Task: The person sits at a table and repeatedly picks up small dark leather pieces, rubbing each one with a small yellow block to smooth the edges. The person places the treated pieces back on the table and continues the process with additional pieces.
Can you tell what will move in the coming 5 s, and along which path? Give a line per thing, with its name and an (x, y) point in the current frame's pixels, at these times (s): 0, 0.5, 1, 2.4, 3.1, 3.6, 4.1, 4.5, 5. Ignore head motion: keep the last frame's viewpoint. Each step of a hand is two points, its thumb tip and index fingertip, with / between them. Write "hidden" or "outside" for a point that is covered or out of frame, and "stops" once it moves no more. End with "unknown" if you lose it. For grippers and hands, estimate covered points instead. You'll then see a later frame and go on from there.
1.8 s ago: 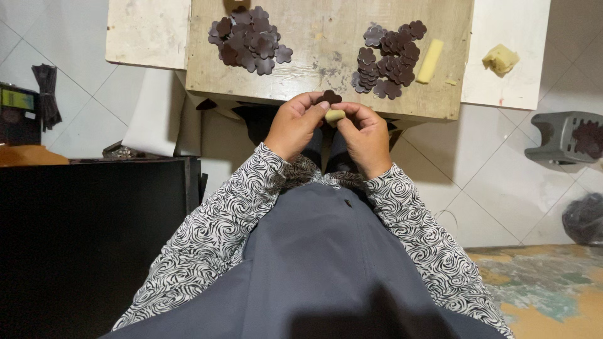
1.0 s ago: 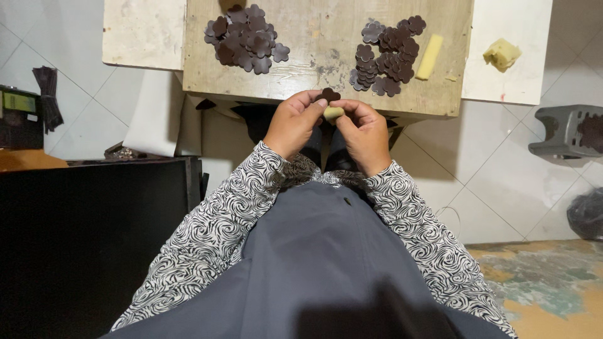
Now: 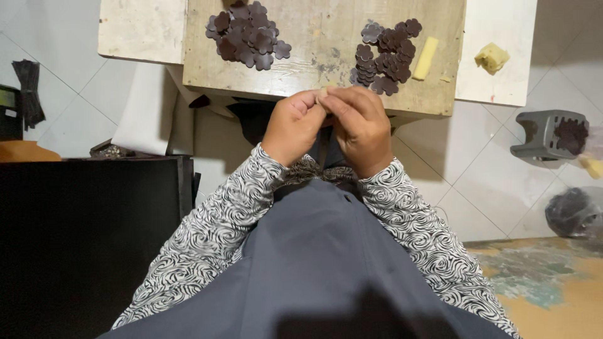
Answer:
dark brown leather flower piece: (328, 96) (327, 98) (325, 101) hidden hidden hidden (319, 108) (315, 100) (328, 108)
small yellow sponge block: (323, 93) (333, 92) (343, 90) (328, 109) (321, 94) (327, 100) (338, 100) stops
left hand: (326, 101)/(340, 100) (322, 110)/(336, 98) (317, 103)/(332, 97) (319, 116)/(318, 88) (319, 114)/(332, 105) (320, 109)/(333, 97) (305, 108)/(321, 109) (300, 104)/(315, 97) (323, 114)/(329, 102)
right hand: (336, 112)/(329, 99) (331, 103)/(329, 95) (342, 103)/(341, 92) (344, 118)/(339, 105) (328, 117)/(322, 105) (337, 110)/(333, 95) (340, 108)/(339, 95) (342, 113)/(336, 98) (344, 98)/(345, 88)

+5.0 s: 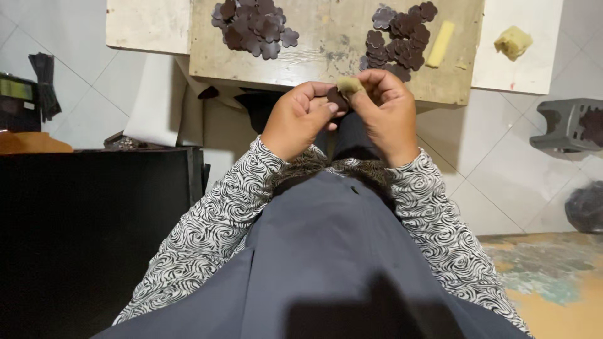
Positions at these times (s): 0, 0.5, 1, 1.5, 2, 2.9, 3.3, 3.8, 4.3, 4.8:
dark brown leather flower piece: (336, 98) (329, 96) (333, 105) (332, 100) (330, 87) (330, 91) (332, 103) (329, 100) (326, 92) (326, 92)
small yellow sponge block: (349, 86) (356, 85) (345, 79) (349, 86) (330, 100) (347, 88) (352, 91) (348, 88) (330, 105) (331, 100)
left hand: (332, 104)/(338, 92) (321, 106)/(330, 94) (327, 113)/(336, 106) (315, 106)/(330, 101) (320, 84)/(334, 87) (323, 100)/(315, 61) (321, 110)/(326, 87) (321, 106)/(317, 72) (321, 96)/(310, 62) (317, 102)/(308, 68)
right hand: (353, 87)/(355, 76) (358, 91)/(354, 77) (348, 100)/(342, 88) (363, 102)/(361, 83) (333, 122)/(334, 112) (357, 104)/(355, 86) (356, 99)/(352, 84) (359, 101)/(357, 85) (338, 122)/(338, 118) (337, 115)/(335, 101)

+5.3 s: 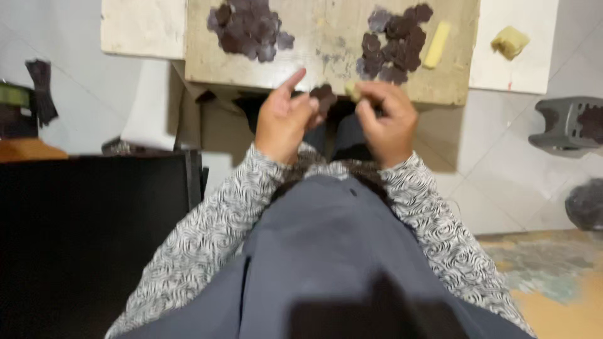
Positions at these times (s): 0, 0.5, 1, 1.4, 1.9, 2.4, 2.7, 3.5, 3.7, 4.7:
dark brown leather flower piece: (322, 98) (324, 105) (326, 107) (328, 109) (325, 103) (322, 97) (321, 97) (318, 93) (320, 93) (323, 111)
small yellow sponge block: (352, 90) (341, 112) (316, 109) (335, 97) (322, 115) (338, 106) (338, 107) (345, 93) (335, 99) (343, 109)
left hand: (316, 98)/(304, 64) (320, 107)/(329, 88) (324, 107)/(337, 97) (323, 106)/(334, 97) (325, 112)/(340, 96) (325, 102)/(336, 94) (319, 103)/(321, 87) (318, 100)/(318, 85) (324, 101)/(326, 87) (327, 112)/(332, 102)
right hand: (363, 96)/(361, 83) (343, 113)/(340, 105) (337, 116)/(323, 101) (351, 104)/(341, 92) (335, 116)/(327, 105) (353, 112)/(349, 100) (349, 109)/(343, 101) (343, 97)/(345, 88) (343, 103)/(344, 95) (344, 115)/(343, 101)

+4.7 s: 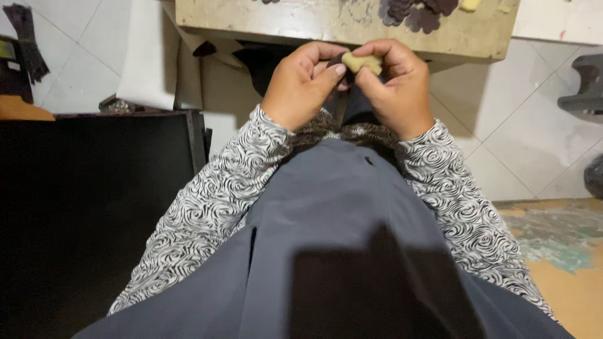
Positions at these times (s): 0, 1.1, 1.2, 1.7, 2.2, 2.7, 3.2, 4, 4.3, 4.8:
small yellow sponge block: (361, 63) (360, 52) (365, 46) (348, 51) (345, 66) (348, 74) (340, 74) (344, 69) (339, 72) (334, 68)
left hand: (342, 67)/(348, 55) (334, 66)/(345, 58) (338, 62)/(348, 53) (342, 70)/(351, 62) (337, 65)/(351, 58) (335, 68)/(345, 52) (328, 61)/(337, 44) (326, 62)/(336, 48) (331, 63)/(339, 53) (336, 70)/(348, 55)
right hand: (361, 71)/(362, 54) (369, 56)/(368, 43) (377, 51)/(378, 39) (368, 64)/(367, 51) (361, 78)/(360, 66) (353, 78)/(356, 68) (342, 88)/(341, 76) (352, 79)/(352, 71) (345, 88)/(349, 75) (344, 80)/(341, 63)

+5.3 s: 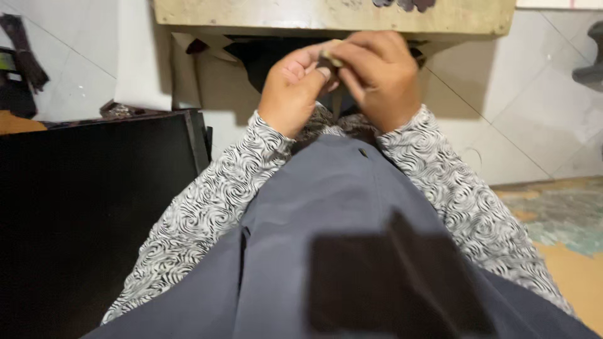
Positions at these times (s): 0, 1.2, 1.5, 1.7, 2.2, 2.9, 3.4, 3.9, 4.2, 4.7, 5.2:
dark brown leather flower piece: (325, 64) (336, 74) (338, 76) (338, 76) (337, 75) (325, 63) (327, 73) (326, 76) (325, 78) (309, 66) outside
small yellow sponge block: (332, 54) (337, 79) (353, 54) (362, 42) (358, 57) (345, 69) (350, 63) (340, 70) (334, 75) (352, 63) (358, 62)
left hand: (327, 67)/(340, 45) (326, 89)/(316, 38) (338, 81)/(346, 61) (333, 83)/(341, 65) (330, 82)/(341, 68) (315, 73)/(327, 56) (330, 83)/(337, 55) (331, 85)/(342, 74) (332, 83)/(339, 70) (308, 69)/(312, 62) outside
right hand: (344, 65)/(339, 50) (341, 84)/(336, 70) (354, 58)/(351, 51) (366, 48)/(368, 37) (364, 60)/(358, 48) (350, 72)/(344, 60) (345, 69)/(343, 57) (332, 81)/(325, 67) (349, 80)/(341, 66) (359, 64)/(349, 53) (358, 53)/(354, 47)

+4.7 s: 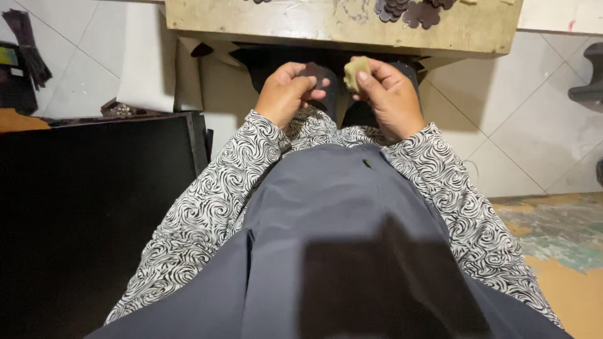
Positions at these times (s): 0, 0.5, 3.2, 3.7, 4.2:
dark brown leather flower piece: (314, 75) outside hidden hidden hidden
left hand: (312, 78)/(317, 71) outside (340, 2)/outside (342, 7)/outside outside

